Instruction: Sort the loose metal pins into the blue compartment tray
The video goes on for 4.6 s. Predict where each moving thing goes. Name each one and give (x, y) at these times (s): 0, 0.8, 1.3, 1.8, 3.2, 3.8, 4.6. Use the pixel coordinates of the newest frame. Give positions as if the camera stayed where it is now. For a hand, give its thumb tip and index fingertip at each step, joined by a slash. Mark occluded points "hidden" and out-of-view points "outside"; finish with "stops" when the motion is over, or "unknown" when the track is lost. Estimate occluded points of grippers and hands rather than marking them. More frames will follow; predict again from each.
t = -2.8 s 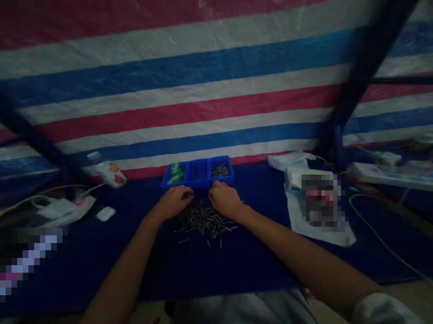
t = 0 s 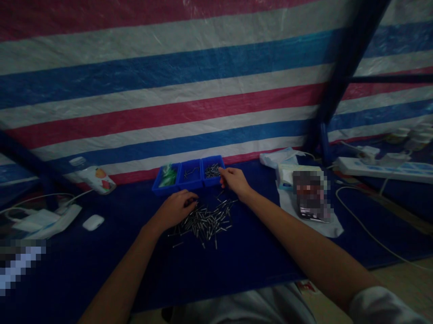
right hand: (219, 168)/(222, 179) (210, 205)/(205, 200) (212, 201)/(208, 198) (219, 198)/(212, 198) (215, 197)/(202, 192) (214, 197)/(201, 194) (218, 169)/(216, 176)

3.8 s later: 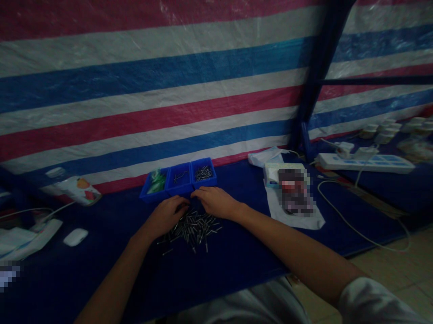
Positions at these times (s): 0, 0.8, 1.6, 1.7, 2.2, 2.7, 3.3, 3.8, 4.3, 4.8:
left hand: (187, 205)/(191, 205) (187, 204)/(190, 204) (181, 204)/(183, 208) (181, 205)/(183, 207) (182, 205)/(183, 207) (176, 206)/(182, 207) (178, 204)/(184, 206) (178, 209)/(184, 209) (178, 209)/(182, 210) (180, 207)/(186, 207)
right hand: (203, 199)/(191, 197) (207, 171)/(205, 178) (210, 195)/(200, 191) (207, 195)/(197, 191) (207, 178)/(208, 185) (200, 200)/(198, 200) (188, 215)/(183, 212) (193, 209)/(190, 212) (187, 209)/(184, 210) (195, 182)/(191, 179)

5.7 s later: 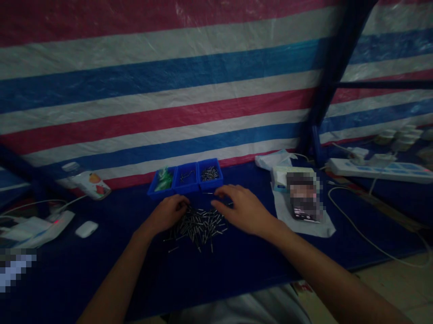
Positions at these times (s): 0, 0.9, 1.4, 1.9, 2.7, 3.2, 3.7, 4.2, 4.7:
small metal pin: hidden hidden hidden hidden (189, 193) (193, 174) hidden hidden hidden
left hand: (185, 207)/(190, 205) (185, 208)/(190, 204) (183, 209)/(190, 202) (186, 208)/(190, 201) (190, 195)/(184, 189) (180, 185)/(179, 180) (193, 206)/(195, 205) (191, 205)/(199, 206) (188, 208)/(196, 208)

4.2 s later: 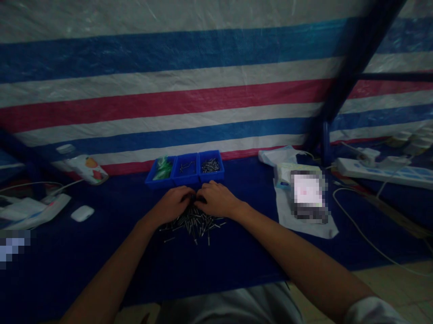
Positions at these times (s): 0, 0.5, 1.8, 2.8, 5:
small metal pin: hidden hidden (190, 190) (200, 181) hidden
left hand: (190, 196)/(197, 197) (186, 199)/(195, 199) (193, 190)/(188, 196) (191, 190)/(191, 193) unknown
right hand: (197, 201)/(200, 200) (198, 200)/(196, 201) (196, 194)/(188, 189) (200, 178)/(195, 174) (218, 166)/(221, 173)

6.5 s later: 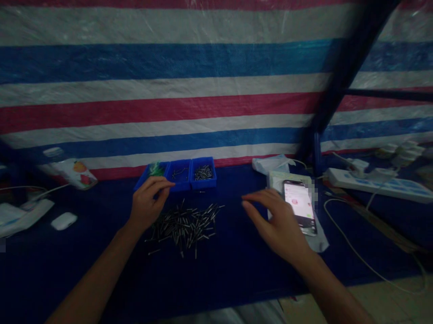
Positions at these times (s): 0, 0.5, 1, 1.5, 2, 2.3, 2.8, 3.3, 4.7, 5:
left hand: (171, 187)/(174, 184) (177, 189)/(175, 184) (176, 190)/(177, 187) (176, 190)/(177, 188) (176, 190)/(178, 189) (176, 190)/(178, 189) (176, 191)/(178, 189) (175, 191)/(177, 189) (178, 211)/(181, 212) (181, 203)/(181, 204)
right hand: (244, 203)/(240, 201) (305, 236)/(308, 219) (301, 239)/(302, 222) (297, 237)/(298, 221) (296, 237)/(300, 221) (297, 235)/(301, 222) (294, 231)/(299, 217) (305, 230)/(313, 215) (193, 208)/(185, 207) (192, 203)/(185, 202)

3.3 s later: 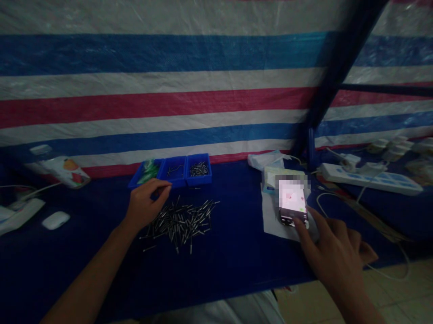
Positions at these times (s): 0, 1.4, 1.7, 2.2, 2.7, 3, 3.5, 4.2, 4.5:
small metal pin: hidden hidden hidden (175, 193) (192, 180) hidden hidden hidden hidden
left hand: (170, 187)/(172, 186) (173, 207)/(177, 208) (176, 199)/(176, 201) (173, 196)/(175, 199) (172, 198)/(174, 199) (171, 198)/(173, 198) (174, 199)/(175, 199) stops
right hand: (298, 223)/(306, 208) (188, 204)/(180, 204) (188, 199)/(181, 199) (178, 194)/(174, 190) (196, 173)/(198, 183) (198, 172)/(195, 177) (288, 230)/(293, 213) (291, 229)/(298, 207) (298, 226)/(301, 211)

